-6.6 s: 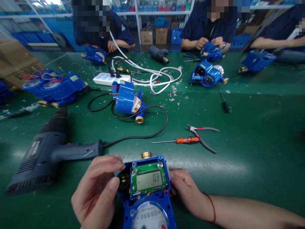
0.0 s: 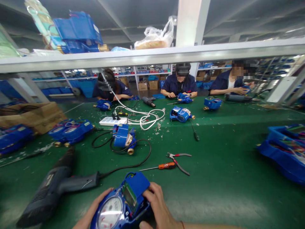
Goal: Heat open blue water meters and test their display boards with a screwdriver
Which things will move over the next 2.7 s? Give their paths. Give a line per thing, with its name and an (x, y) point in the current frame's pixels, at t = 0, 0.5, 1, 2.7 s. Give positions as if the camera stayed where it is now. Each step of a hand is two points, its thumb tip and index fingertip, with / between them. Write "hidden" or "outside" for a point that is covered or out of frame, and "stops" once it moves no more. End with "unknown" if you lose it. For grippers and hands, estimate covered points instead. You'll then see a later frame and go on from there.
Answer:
blue water meter with display board: (122, 205) (128, 200) (129, 199) (70, 213)
right hand: (139, 228)/(141, 191) (145, 217)/(136, 197) (153, 207)/(145, 187) (91, 174)/(92, 174)

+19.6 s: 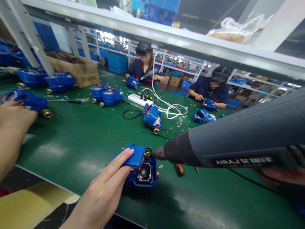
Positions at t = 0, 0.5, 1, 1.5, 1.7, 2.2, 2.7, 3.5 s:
blue water meter with display board: (137, 168) (142, 168) (142, 167) (142, 164) (141, 163) (139, 165) (137, 165) (135, 165)
orange-handled screwdriver: (179, 168) (179, 168) (179, 168) (178, 158) (167, 152) (163, 137) stops
left hand: (128, 174)/(134, 168) (125, 171)/(144, 167) (126, 172)/(145, 165) (128, 175)/(149, 168) (129, 175)/(148, 169) (127, 175)/(140, 171) (127, 175)/(138, 174) (129, 172)/(139, 171)

